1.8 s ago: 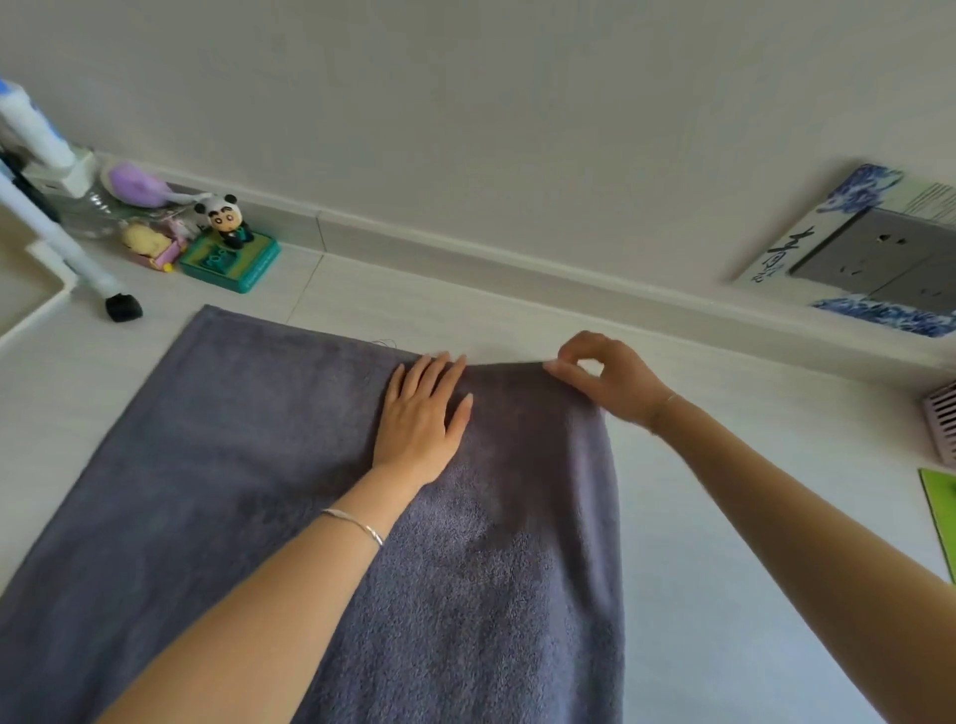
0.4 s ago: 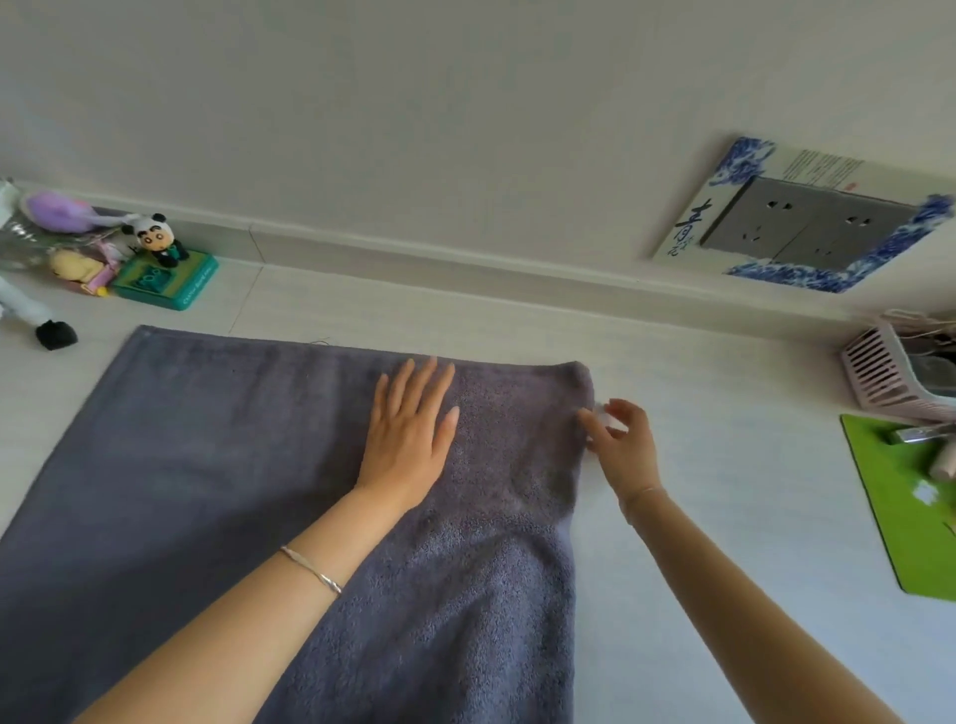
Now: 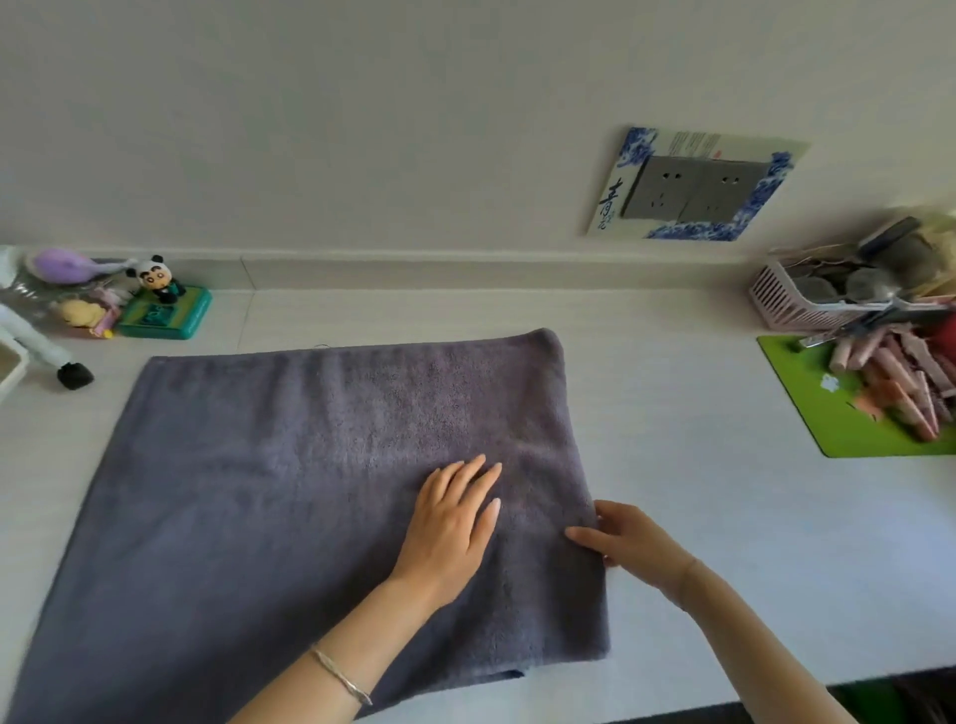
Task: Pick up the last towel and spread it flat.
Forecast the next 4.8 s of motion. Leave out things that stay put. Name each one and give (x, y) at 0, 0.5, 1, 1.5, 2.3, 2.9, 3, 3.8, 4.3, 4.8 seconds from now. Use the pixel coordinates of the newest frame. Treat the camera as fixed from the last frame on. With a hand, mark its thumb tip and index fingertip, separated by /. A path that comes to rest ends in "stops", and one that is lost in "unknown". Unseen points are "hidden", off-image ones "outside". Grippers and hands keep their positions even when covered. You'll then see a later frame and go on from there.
gray-purple towel: (336, 500) (299, 516) (298, 513) (330, 505) (354, 504) (354, 504) (354, 504) (354, 504) (471, 458) (442, 458)
left hand: (495, 502)/(499, 457) (470, 541)/(481, 498) (455, 562)/(475, 506) (472, 582)/(481, 513) (477, 515)/(461, 459) (438, 434)/(417, 393) (451, 431)/(426, 387) (546, 388)/(524, 356) (487, 433)/(466, 393) (275, 460)/(292, 441)
right hand: (565, 529)/(567, 531) (519, 560)/(495, 561) (480, 655)/(494, 624) (637, 683)/(644, 671) (536, 532)/(542, 494) (513, 434)/(514, 394) (493, 424)/(491, 388) (666, 395)/(674, 377) (680, 413)/(662, 401) (474, 353)/(466, 318)

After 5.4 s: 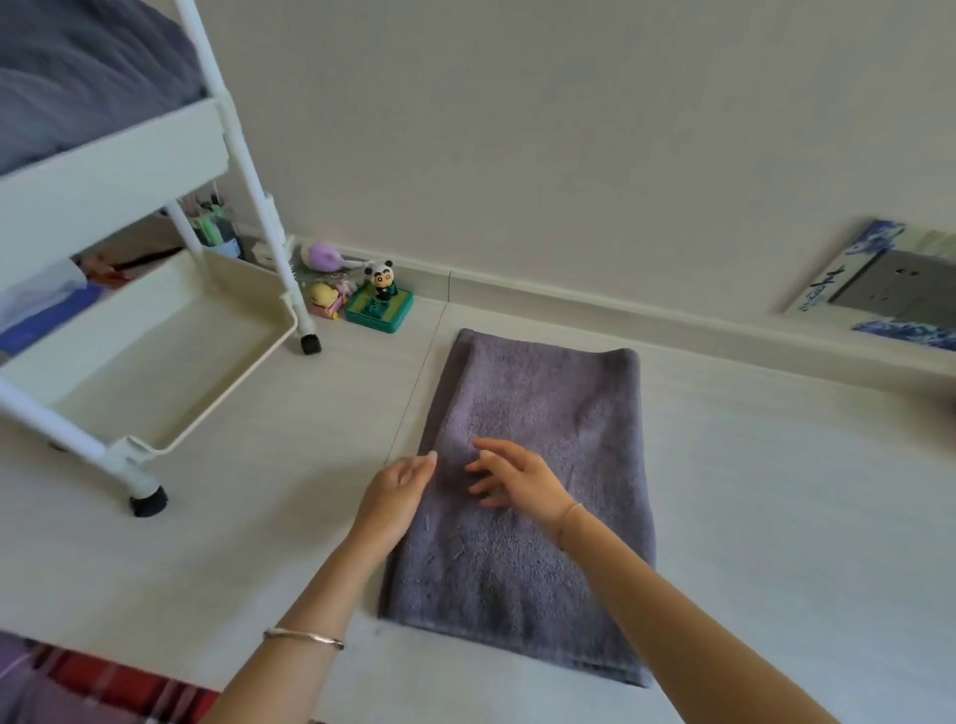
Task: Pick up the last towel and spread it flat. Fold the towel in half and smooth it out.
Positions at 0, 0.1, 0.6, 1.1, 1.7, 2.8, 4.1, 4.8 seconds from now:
gray-purple towel: (530, 485) (528, 488) (512, 485) (543, 513) (541, 504) (554, 504) (542, 504) (547, 485)
left hand: (441, 452)/(440, 473) (455, 499)/(441, 506) (409, 512)/(402, 508) (478, 460)/(470, 466) (472, 390)/(468, 380) (555, 448)/(541, 408) (471, 687)/(534, 598) (470, 574)/(489, 547)
right hand: (484, 455)/(471, 446) (516, 464)/(500, 461) (554, 501)/(551, 488) (592, 492)/(594, 492) (593, 433)/(600, 405) (634, 440)/(652, 409) (569, 697)/(569, 609) (647, 628)/(632, 593)

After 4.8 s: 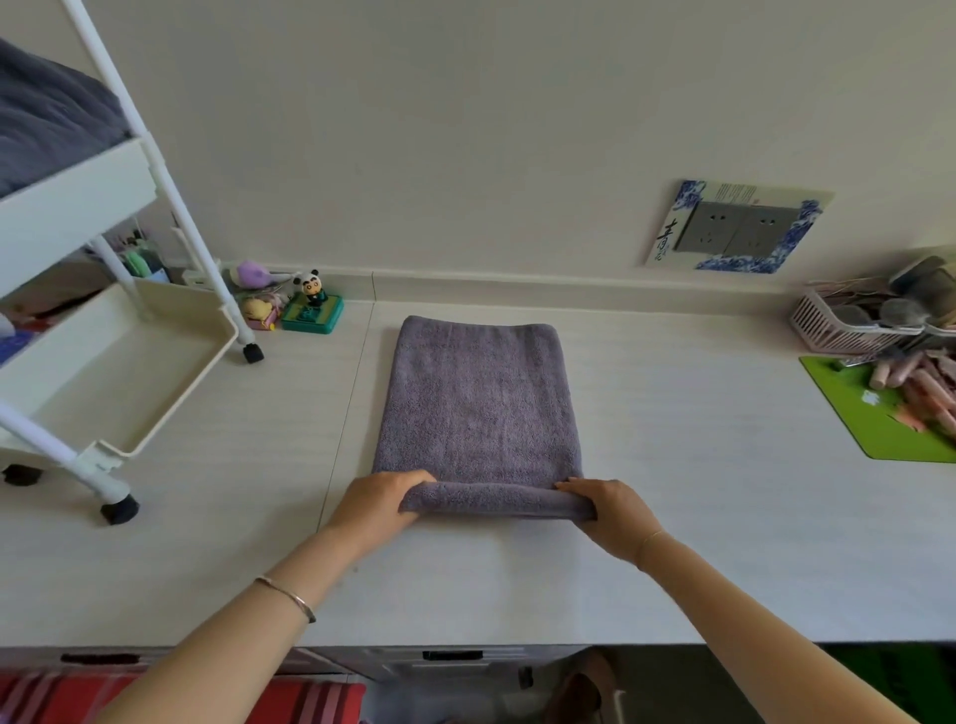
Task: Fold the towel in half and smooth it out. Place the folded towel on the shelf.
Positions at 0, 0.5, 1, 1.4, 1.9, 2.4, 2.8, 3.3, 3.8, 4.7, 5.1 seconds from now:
gray-purple towel: (478, 421) (514, 461) (509, 463) (503, 472) (504, 479) (504, 479) (506, 484) (475, 455) (222, 332) (104, 328) (100, 346)
left hand: (426, 502)/(439, 479) (433, 436)/(449, 425) (419, 431)/(414, 433) (398, 453)/(393, 466) (466, 440)/(455, 414) (504, 465)/(466, 429) (438, 467)/(380, 463) (405, 445)/(395, 452) (128, 347)/(144, 348) (84, 305)/outside (121, 333)/outside
right hand: (574, 515)/(560, 492) (612, 421)/(584, 429) (594, 441)/(592, 451) (592, 456)/(603, 462) (529, 436)/(530, 409) (558, 471)/(587, 435) (596, 467)/(614, 482) (547, 426)/(554, 443) (290, 293)/(304, 292) (111, 285)/(143, 290) (130, 293)/(134, 269)

